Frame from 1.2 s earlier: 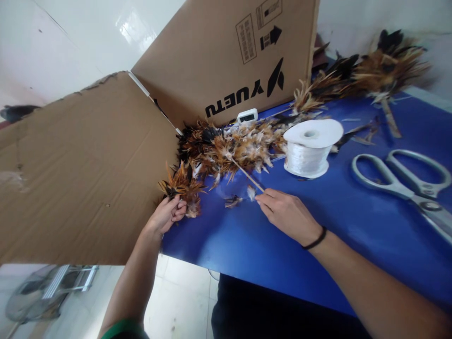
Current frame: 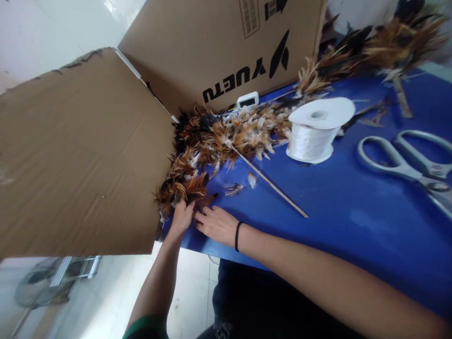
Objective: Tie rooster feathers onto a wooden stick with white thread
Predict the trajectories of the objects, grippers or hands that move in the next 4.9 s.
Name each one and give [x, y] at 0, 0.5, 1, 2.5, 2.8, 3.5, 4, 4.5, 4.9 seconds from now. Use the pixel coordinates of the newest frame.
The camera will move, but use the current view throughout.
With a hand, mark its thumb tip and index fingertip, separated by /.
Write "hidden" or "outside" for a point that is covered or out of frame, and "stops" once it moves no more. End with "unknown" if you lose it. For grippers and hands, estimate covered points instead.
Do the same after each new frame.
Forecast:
bunch of reddish-brown rooster feathers: [191, 191] [178, 195] [182, 191] [193, 196] stops
left hand: [194, 199]/[193, 199] [176, 209]/[176, 208] [182, 205]/[179, 205] [212, 155]/[212, 157] [215, 159]/[212, 159] [207, 145]/[208, 150] [211, 145]/[209, 148] [198, 147]/[199, 145] [192, 154]/[193, 152]
right hand: [202, 226]/[203, 228] [192, 226]/[197, 228] [223, 234]/[224, 234] [238, 227]/[239, 228] [239, 225]/[239, 228] stops

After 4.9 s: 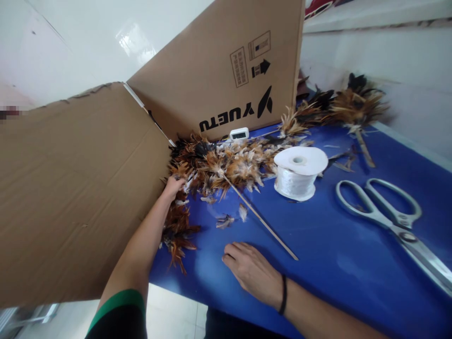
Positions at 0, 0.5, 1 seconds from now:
left hand: [187, 180]/[187, 178] [193, 183]/[199, 178] [186, 177]/[192, 174]

